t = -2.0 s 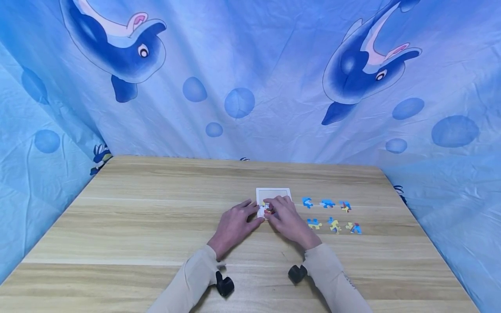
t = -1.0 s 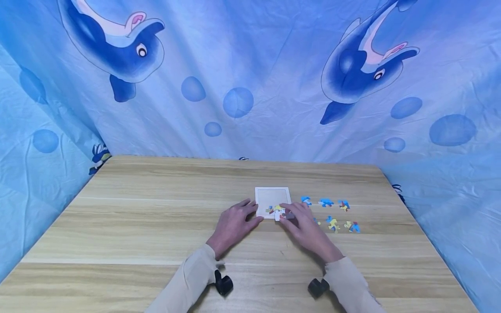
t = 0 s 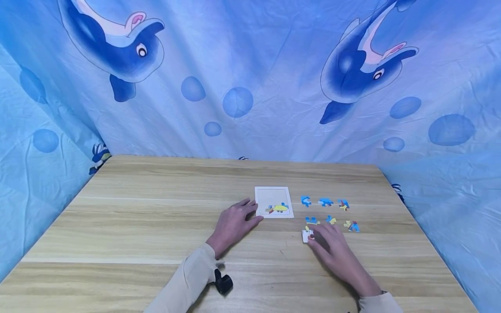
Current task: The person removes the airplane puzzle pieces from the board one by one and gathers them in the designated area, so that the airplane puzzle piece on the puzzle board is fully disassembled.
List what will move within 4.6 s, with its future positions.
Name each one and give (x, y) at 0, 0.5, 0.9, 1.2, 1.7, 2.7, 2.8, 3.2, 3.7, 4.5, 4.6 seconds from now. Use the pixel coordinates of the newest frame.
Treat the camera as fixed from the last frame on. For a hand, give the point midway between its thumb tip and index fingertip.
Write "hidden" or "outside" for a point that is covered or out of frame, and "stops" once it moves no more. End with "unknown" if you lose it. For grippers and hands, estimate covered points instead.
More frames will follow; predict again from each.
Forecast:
white and red corner puzzle piece: (308, 235) (315, 244) (318, 247) (319, 248) (318, 249) hidden hidden hidden hidden hidden hidden
right hand: (305, 236) (312, 244) (315, 247) (316, 249) (316, 250) (292, 231) (288, 228) (275, 218) (266, 213) stops

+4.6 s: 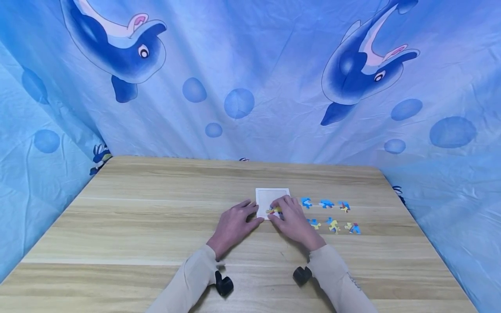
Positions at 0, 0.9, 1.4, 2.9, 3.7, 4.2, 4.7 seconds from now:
yellow, red and white edge puzzle piece: (274, 211) (274, 209) (274, 210) (278, 215) (298, 225) (313, 233) (331, 240)
right hand: (266, 214) (266, 213) (269, 213) (276, 217) (296, 228) (313, 235) (330, 243)

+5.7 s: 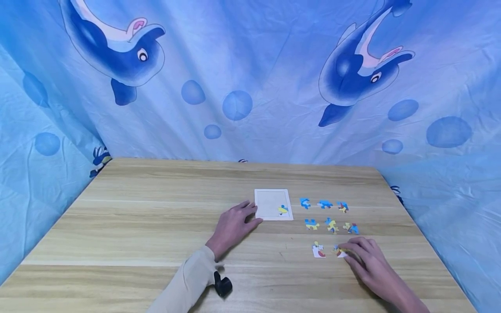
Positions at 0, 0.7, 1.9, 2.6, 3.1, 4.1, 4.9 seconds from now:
right hand: (340, 256) (339, 251) (294, 221) (281, 211) (278, 211) (277, 210) (283, 213)

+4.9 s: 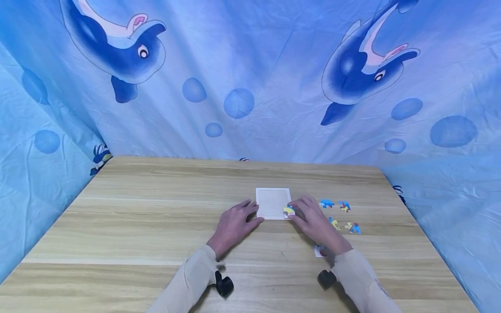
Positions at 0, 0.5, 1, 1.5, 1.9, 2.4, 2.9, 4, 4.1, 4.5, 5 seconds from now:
yellow, blue and white corner puzzle piece: (289, 210) (300, 218) (312, 224) (327, 231) (343, 240) (356, 246) (361, 251) stops
right hand: (285, 213) (297, 218) (309, 225) (325, 233) (341, 242) (354, 247) (359, 252) stops

